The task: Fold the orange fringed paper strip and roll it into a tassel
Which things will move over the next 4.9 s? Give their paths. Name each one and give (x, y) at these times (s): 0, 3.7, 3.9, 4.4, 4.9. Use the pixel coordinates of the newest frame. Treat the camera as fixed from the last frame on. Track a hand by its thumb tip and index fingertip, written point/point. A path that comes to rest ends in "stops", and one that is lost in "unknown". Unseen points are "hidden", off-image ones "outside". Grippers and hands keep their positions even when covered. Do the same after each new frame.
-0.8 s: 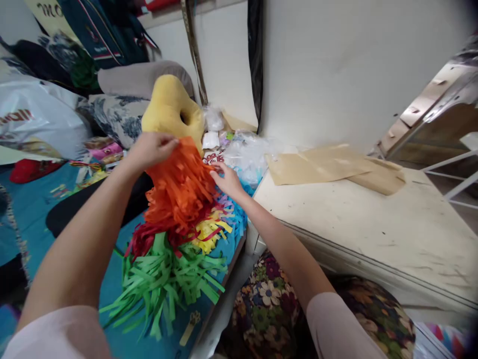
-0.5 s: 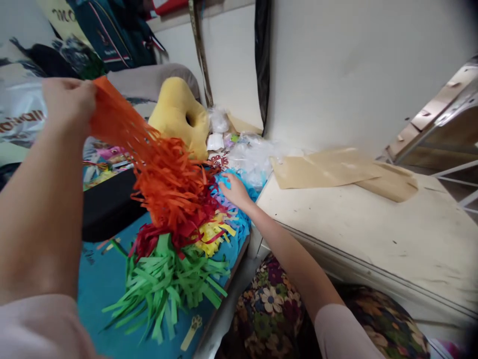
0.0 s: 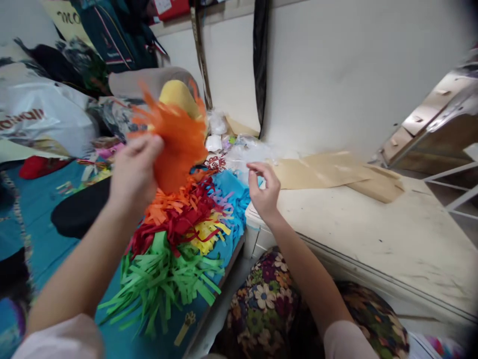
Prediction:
orange fringed paper strip: (174, 145) (357, 250) (352, 237) (368, 240) (366, 249)
left hand: (164, 135)/(162, 137) (345, 258)/(345, 260) (348, 260)/(346, 260) (354, 235)/(338, 241) (355, 236)/(340, 242)
right hand: (249, 173)/(243, 167) (441, 264)/(429, 248) (359, 279)/(349, 246) (402, 264)/(387, 254) (395, 271)/(380, 256)

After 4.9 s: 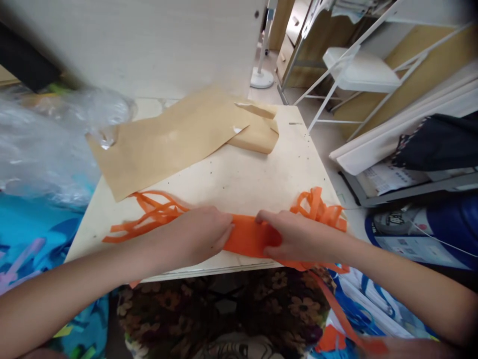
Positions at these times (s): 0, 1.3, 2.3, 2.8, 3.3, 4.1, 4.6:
orange fringed paper strip: (243, 235) (225, 239) (245, 236) (240, 235) (238, 239) (230, 238) (241, 235)
left hand: (228, 227)/(218, 239) (188, 250)/(190, 255) (237, 246)/(223, 255) (237, 234)/(218, 249) (230, 232)/(214, 248) (226, 224)/(216, 234) (225, 227)/(209, 237)
right hand: (269, 248)/(259, 231) (255, 256)/(253, 242) (376, 186)/(376, 178) (253, 233)/(260, 241) (252, 231)/(258, 241) (241, 232)/(240, 230) (264, 228)/(278, 230)

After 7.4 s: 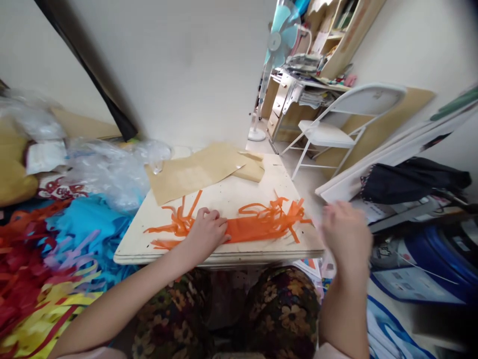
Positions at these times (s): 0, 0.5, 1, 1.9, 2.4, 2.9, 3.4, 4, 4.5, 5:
orange fringed paper strip: (238, 230) (235, 229) (230, 229) (238, 229) (230, 230) (237, 232) (241, 240) stops
left hand: (229, 234)/(224, 229) (229, 233)/(222, 229) (229, 233)/(223, 228) (229, 233)/(223, 227) (279, 273)/(260, 227) (238, 252)/(236, 236) (234, 253)/(239, 250) (226, 236)/(221, 244) (223, 233)/(218, 241) (232, 245)/(235, 242)
right hand: (313, 212)/(304, 213) (311, 205)/(310, 194) (226, 241)/(231, 219) (234, 260)/(248, 222) (247, 241)/(246, 223) (239, 256)/(251, 226) (248, 254)/(248, 245) (258, 236)/(266, 241) (261, 235)/(269, 241) (252, 234)/(247, 226)

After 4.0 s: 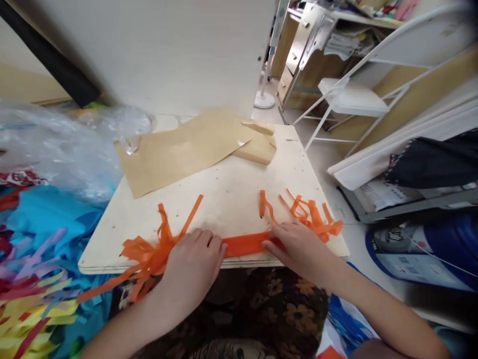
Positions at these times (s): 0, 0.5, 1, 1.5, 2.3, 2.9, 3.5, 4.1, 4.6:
left hand: (222, 243)/(216, 251) (219, 237)/(213, 247) (230, 259)/(234, 248) (239, 273)/(235, 245) (250, 277)/(239, 240) (224, 231)/(222, 233) (164, 214)/(168, 211) (235, 266)/(237, 254) (233, 264)/(237, 257)
right hand: (264, 241)/(275, 245) (268, 237)/(278, 244) (258, 240)/(250, 228) (252, 263)/(256, 230) (248, 263)/(256, 230) (247, 263)/(256, 231) (247, 263)/(256, 231) (250, 265)/(258, 231) (247, 266)/(239, 257)

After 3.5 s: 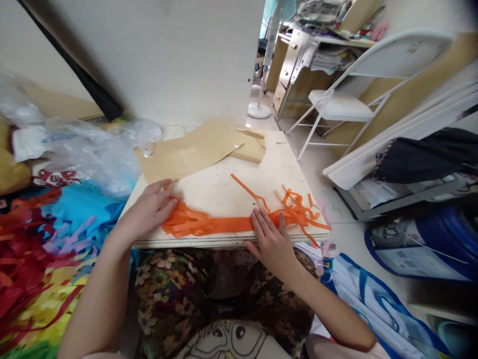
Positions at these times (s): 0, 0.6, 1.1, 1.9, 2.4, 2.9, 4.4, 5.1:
orange fringed paper strip: (233, 224) (241, 225) (237, 225) (236, 227) (237, 227) (238, 227) (233, 226) (242, 232)
left hand: (177, 198)/(179, 198) (233, 240)/(235, 232) (232, 238)/(235, 234) (222, 227)/(219, 230) (221, 223)/(215, 228) (222, 221)/(213, 227) (230, 248)/(227, 225) (232, 239)/(238, 233)
right hand: (244, 241)/(251, 215) (246, 241)/(252, 215) (243, 240)/(237, 234) (250, 228)/(255, 232) (254, 226)/(262, 229) (255, 223)/(266, 227) (255, 237)/(246, 221) (254, 237)/(255, 223)

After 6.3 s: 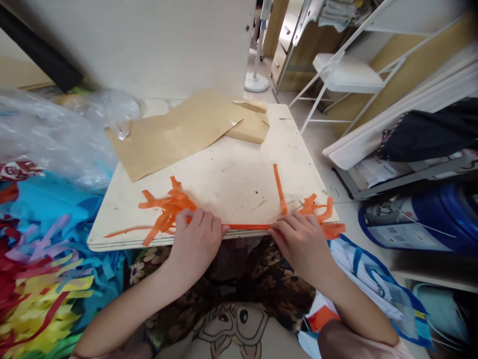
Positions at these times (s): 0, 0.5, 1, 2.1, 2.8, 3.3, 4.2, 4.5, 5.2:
orange fringed paper strip: (245, 227) (246, 226) (245, 226) (241, 226) (248, 229) outside outside outside outside
left hand: (223, 222)/(213, 227) (224, 220)/(212, 227) (220, 218)/(212, 228) (224, 245)/(234, 228) (223, 235)/(231, 230) outside outside/(249, 340) (252, 352)/(247, 321) (248, 353)/(243, 347)
right hand: (272, 226)/(275, 231) (272, 222)/(277, 229) (272, 221)/(276, 225) (253, 244)/(241, 220) (275, 231)/(270, 227) outside outside/(251, 339) (248, 344)/(248, 332) (266, 349)/(265, 348)

